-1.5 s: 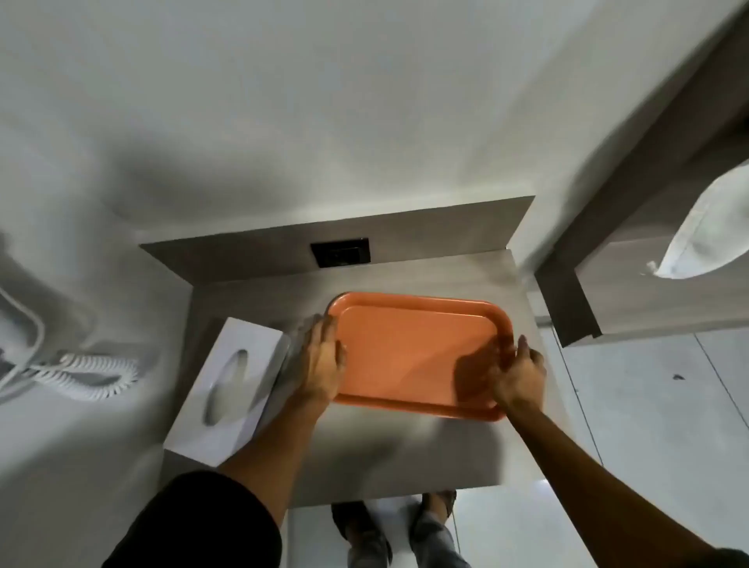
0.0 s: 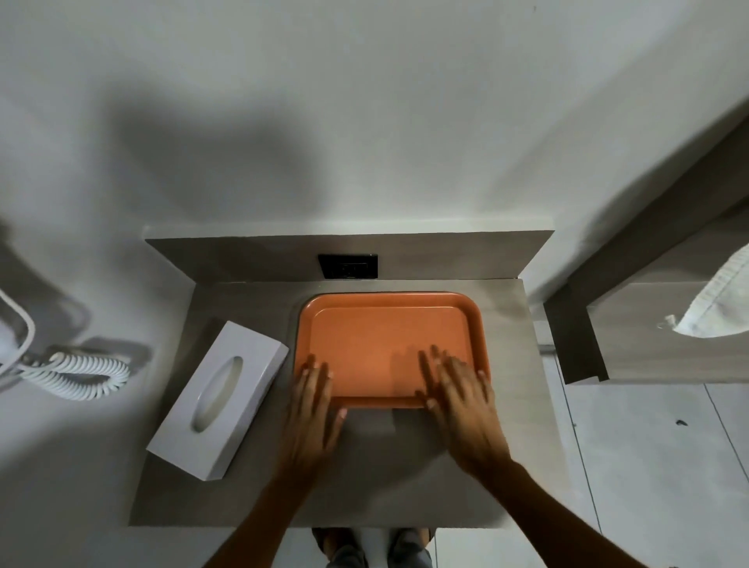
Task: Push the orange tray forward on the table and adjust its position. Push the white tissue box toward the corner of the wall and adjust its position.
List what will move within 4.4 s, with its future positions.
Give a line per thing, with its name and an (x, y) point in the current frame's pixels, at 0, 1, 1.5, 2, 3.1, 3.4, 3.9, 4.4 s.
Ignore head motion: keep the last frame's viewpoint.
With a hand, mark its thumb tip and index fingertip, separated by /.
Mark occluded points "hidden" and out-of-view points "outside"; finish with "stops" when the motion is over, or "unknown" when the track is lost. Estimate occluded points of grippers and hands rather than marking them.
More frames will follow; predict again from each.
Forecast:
orange plastic tray: (391, 349) (389, 331) stops
white tissue box: (219, 398) (219, 398) (215, 393) (218, 389) (212, 324) (203, 324) (200, 325) (191, 324)
left hand: (341, 411)/(328, 372) (353, 420)/(341, 376) (256, 399)/(234, 370) (242, 433)/(184, 391) (246, 348)/(182, 330) (238, 364)/(199, 340) (224, 379)/(201, 355) (214, 377)/(194, 357)
right hand: (430, 397)/(436, 354) (407, 427)/(413, 380) (313, 454)/(306, 405) (274, 447)/(280, 397) (269, 446)/(279, 397) (247, 380)/(256, 342) (228, 351)/(230, 309) (225, 352)/(233, 311)

